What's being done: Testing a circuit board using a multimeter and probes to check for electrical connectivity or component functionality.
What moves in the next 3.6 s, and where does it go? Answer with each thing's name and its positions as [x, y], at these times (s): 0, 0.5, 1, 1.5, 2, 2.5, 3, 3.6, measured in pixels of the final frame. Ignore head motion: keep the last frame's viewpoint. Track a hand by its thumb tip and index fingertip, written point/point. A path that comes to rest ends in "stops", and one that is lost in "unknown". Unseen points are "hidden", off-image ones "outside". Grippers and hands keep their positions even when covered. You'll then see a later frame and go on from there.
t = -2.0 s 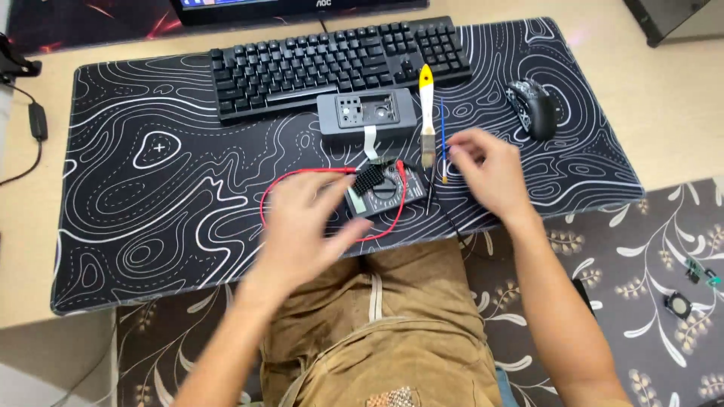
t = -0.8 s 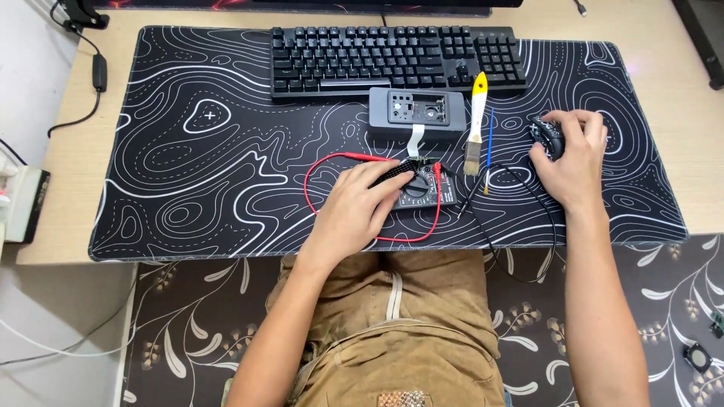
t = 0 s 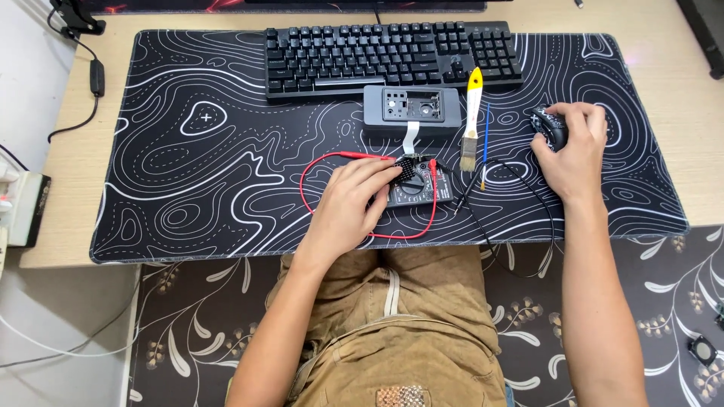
red multimeter probe: [360, 155] [360, 155] [360, 155] [360, 155] [369, 162] [345, 146] [387, 174] [391, 154]
black multimeter probe: [467, 190] [467, 190] [467, 190] [467, 190] [479, 188] [490, 187] [501, 156] [439, 184]
left hand: [387, 188]/[399, 170] [391, 191]/[400, 172] [392, 190]/[399, 173] [412, 213]/[404, 172] [347, 179]/[352, 166] [324, 158]/[324, 150] [360, 170]/[367, 161] [359, 158]/[363, 147]
right hand: [540, 136]/[548, 113] [537, 135]/[544, 112] [538, 138]/[550, 111] [540, 123]/[553, 107] [454, 164]/[459, 166] [485, 180]/[491, 173] [499, 152]/[487, 140] [412, 184]/[411, 178]

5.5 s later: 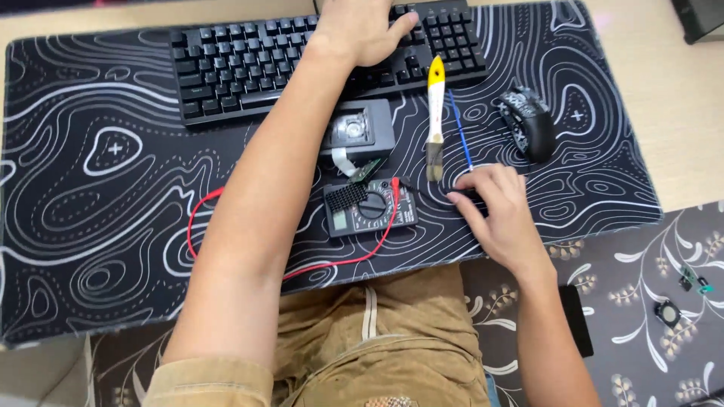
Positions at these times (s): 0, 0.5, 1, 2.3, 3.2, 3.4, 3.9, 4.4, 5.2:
black multimeter probe: [466, 196] [497, 199] [506, 212] [416, 233] [414, 239] [414, 239] [411, 241] [411, 239] [417, 219]
small green circuit board: [365, 171] [365, 171] [365, 171] [365, 171] [361, 191] [365, 198] [362, 214] stops
black digital multimeter: [370, 207] [370, 207] [370, 207] [366, 220] [358, 223] [358, 223] [361, 225] [360, 229] [357, 235]
right hand: [452, 197]/[457, 190] [493, 182]/[499, 181] [504, 184]/[510, 183] [384, 242]/[405, 183] [383, 246]/[401, 192] [384, 246]/[402, 192] [382, 247]/[401, 191] [385, 247]/[396, 190] [380, 230]/[373, 194]

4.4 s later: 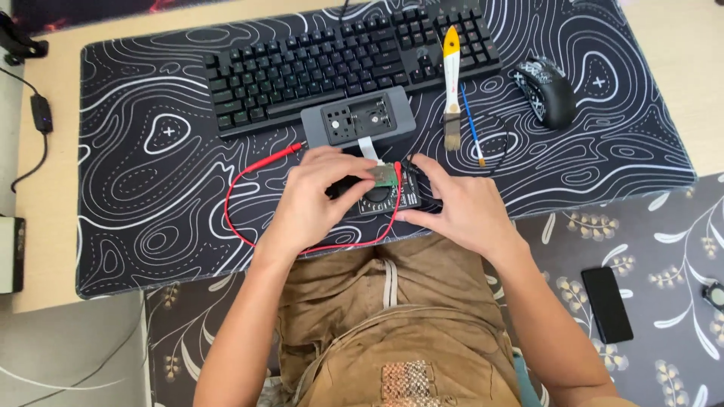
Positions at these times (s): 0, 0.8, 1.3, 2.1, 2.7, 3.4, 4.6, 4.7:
black multimeter probe: [430, 203] [434, 182] [438, 175] [644, 169] [475, 122] [458, 158] [446, 165] [448, 160]
white and yellow paintbrush: [451, 87] [451, 87] [451, 87] [451, 87] [451, 87] [442, 122] [429, 125] [429, 125]
thin blue paintbrush: [473, 124] [473, 124] [473, 124] [473, 124] [463, 114] [451, 122] stops
left hand: [371, 182]/[376, 169] [374, 202]/[373, 162] [373, 230]/[358, 156] [374, 228]/[369, 178] [372, 231]/[372, 178] [339, 187]/[342, 164] [260, 133]/[214, 28] [265, 138]/[214, 35]
right hand: [405, 212]/[414, 158] [400, 194]/[392, 160] [404, 189]/[394, 156] [654, 151]/[654, 174] [438, 126]/[472, 126] [440, 158]/[460, 161] [423, 147]/[440, 113] [489, 107]/[478, 95]

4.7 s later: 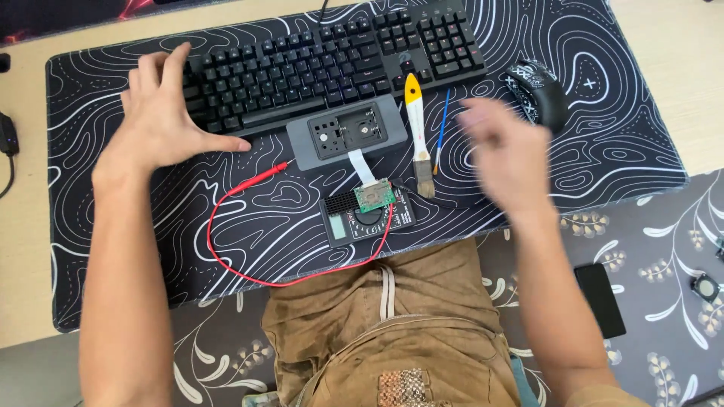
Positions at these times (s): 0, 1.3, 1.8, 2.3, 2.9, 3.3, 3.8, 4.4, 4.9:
red multimeter probe: [260, 177] [260, 177] [260, 177] [260, 177] [260, 177] [267, 176] [296, 178] [299, 181] [305, 198]
black multimeter probe: [438, 167] [448, 122] [507, 170] [454, 85] [518, 159] [596, 249] [389, 180] [393, 188] [451, 147]
thin blue paintbrush: [441, 131] [440, 129] [475, 163] [437, 77] [430, 68] stops
left hand: [246, 151]/[185, 43] [256, 130]/[187, 50] [463, 214]/[440, 179] [483, 210]/[443, 166] [382, 250]/[393, 252] [258, 187]/[247, 192] [270, 178]/[264, 165] [323, 185]/[320, 182] [329, 200]/[317, 189]
right hand: [479, 114]/[467, 100] [438, 140]/[454, 149] [490, 190]/[501, 198] [444, 108]/[477, 110] [538, 130]/[532, 183] [698, 195]/[625, 236] [358, 214]/[354, 175] [362, 183]/[360, 169] [431, 148]/[426, 125]

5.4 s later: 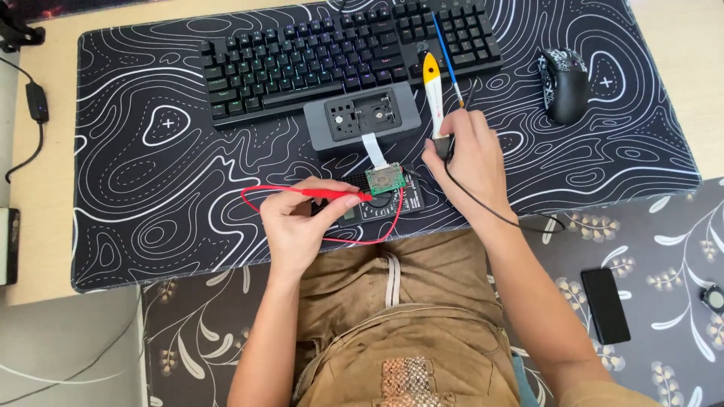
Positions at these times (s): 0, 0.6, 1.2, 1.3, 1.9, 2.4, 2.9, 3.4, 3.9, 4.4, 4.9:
red multimeter probe: [337, 194] [329, 187] [337, 176] [336, 178] [349, 186] stops
black multimeter probe: [450, 147] [456, 145] [446, 158] [441, 160] [439, 162] stops
left hand: [362, 197]/[351, 190] [350, 191]/[340, 183] [361, 186]/[356, 171] [361, 185]/[356, 172] [369, 190]/[374, 177] [375, 186]/[378, 175] stops
right hand: [429, 141]/[443, 132] [439, 140]/[454, 121] [421, 157]/[408, 160] [417, 163]/[405, 166] [408, 169]/[403, 163] stops

